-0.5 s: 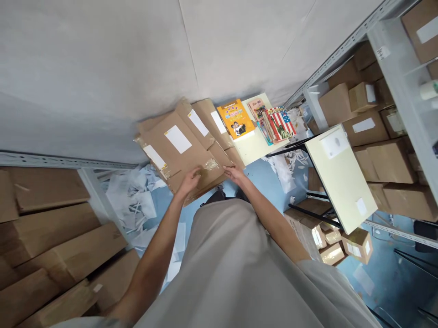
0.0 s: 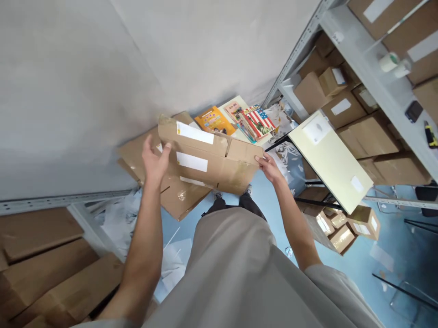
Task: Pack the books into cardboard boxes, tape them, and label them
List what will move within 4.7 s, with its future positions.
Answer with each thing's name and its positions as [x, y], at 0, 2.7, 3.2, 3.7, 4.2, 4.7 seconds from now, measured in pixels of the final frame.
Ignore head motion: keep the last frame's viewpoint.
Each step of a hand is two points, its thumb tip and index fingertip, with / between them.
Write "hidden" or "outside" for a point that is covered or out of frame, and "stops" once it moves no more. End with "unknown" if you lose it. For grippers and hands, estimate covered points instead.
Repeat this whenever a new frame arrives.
brown cardboard box with white labels: [209, 158] [372, 148] [375, 150] stops

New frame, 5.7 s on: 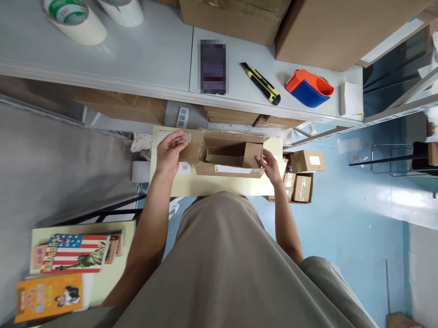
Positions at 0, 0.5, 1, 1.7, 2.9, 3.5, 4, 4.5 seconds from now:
left hand: [190, 141]/[184, 133] [207, 148]/[202, 141] [193, 149]/[198, 146] [204, 155]/[205, 153] [204, 151]/[204, 144] stops
right hand: [258, 156]/[257, 148] [257, 157]/[256, 149] [260, 158]/[260, 150] [257, 161]/[257, 157] [258, 160]/[262, 142] [257, 157]/[253, 152] stops

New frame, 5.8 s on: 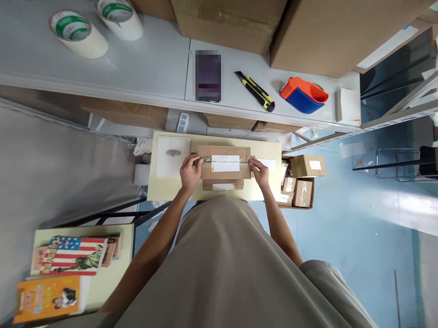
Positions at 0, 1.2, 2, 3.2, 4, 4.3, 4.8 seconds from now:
brown cardboard box with white labels: [224, 165] [218, 161] [218, 161] [218, 161] [222, 164] [227, 164] [233, 166]
orange and blue tape dispenser: [304, 95] [303, 94] [268, 143] [202, 170] [198, 129] [203, 127] [199, 131]
left hand: [202, 159]/[200, 159] [277, 124]/[277, 123] [264, 160]/[258, 156] [184, 161]/[187, 163] [188, 147]/[188, 153] [196, 149]/[195, 154] [202, 152]/[202, 156]
right hand: [250, 163]/[247, 160] [300, 115]/[302, 100] [271, 155]/[271, 151] [194, 180]/[206, 168] [176, 129]/[206, 131] [184, 126]/[209, 125] [181, 130]/[203, 128]

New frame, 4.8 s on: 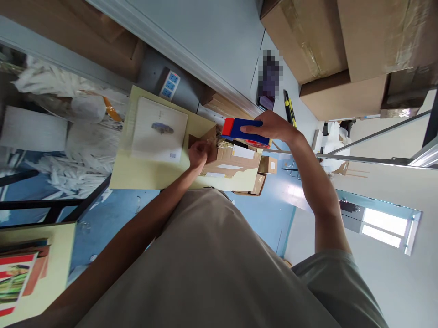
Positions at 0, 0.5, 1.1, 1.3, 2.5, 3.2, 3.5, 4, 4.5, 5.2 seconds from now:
brown cardboard box with white labels: [229, 160] [230, 163] [230, 168] [229, 170] [233, 167] [229, 167] [227, 167] [226, 169] [226, 168] [232, 168]
orange and blue tape dispenser: [246, 133] [246, 139] [246, 147] [244, 152] [246, 167] [251, 168] [253, 169] [272, 171] [268, 173] [263, 173]
left hand: [209, 142]/[206, 145] [215, 146]/[209, 152] [231, 160]/[230, 143] [228, 165]/[227, 148] [221, 163]/[213, 160] [215, 162]/[209, 166] [211, 162]/[206, 164] [211, 162]/[209, 166] [212, 161]/[208, 165] [216, 162]/[216, 168]
right hand: [237, 130]/[255, 134] [239, 138]/[256, 141] [237, 147]/[252, 148] [236, 151]/[250, 153] [243, 168]/[246, 164] unknown

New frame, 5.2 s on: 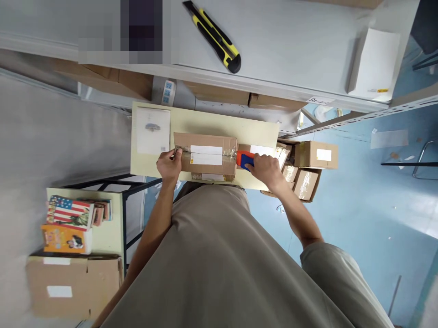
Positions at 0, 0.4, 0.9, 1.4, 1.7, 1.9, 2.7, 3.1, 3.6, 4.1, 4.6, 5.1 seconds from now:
brown cardboard box with white labels: [205, 157] [204, 159] [200, 158] [200, 158] [200, 155] [200, 155] [189, 148] [191, 149] [189, 149] [195, 147] [194, 132] [205, 150]
orange and blue tape dispenser: [248, 161] [247, 160] [277, 106] [282, 40] [288, 39] stops
left hand: [179, 150]/[180, 158] [175, 152]/[177, 150] [254, 134]/[260, 108] [255, 119]/[266, 93] [175, 142]/[171, 134] [173, 148]/[175, 145] [170, 149]/[170, 138] [168, 147]/[172, 141] [169, 139]/[168, 148] [166, 140]/[168, 142] [163, 159]/[163, 148] [172, 150]/[174, 144]
right hand: [247, 164]/[256, 162] [246, 163]/[253, 164] [269, 130]/[277, 117] [279, 69]/[289, 38] [234, 148]/[244, 136] [225, 157]/[234, 150] [218, 153]/[227, 149] [217, 153]/[227, 149] [214, 153]/[221, 153] unknown

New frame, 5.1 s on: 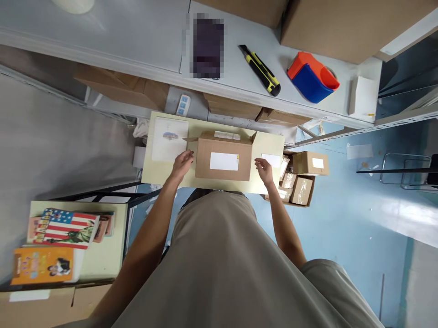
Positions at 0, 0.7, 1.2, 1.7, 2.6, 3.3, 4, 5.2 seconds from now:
brown cardboard box with white labels: [224, 157] [228, 144] [230, 146] [226, 147] [228, 145] [230, 150] [241, 156] [241, 156]
white book with small cover picture: [170, 140] [170, 140] [170, 140] [170, 140] [170, 140] [170, 140] [169, 140] [154, 129]
left hand: [195, 157]/[195, 152] [199, 160]/[194, 158] [205, 156]/[208, 146] [221, 171]/[228, 165] [212, 150]/[213, 136] [207, 156]/[198, 135] [159, 150]/[159, 146] [122, 135]/[130, 132]
right hand: [255, 162]/[254, 162] [253, 165]/[254, 165] [258, 151]/[254, 147] [249, 136]/[246, 126] [239, 149]/[245, 132] [234, 154]/[245, 138] [175, 146]/[184, 145] [159, 145]/[168, 150]

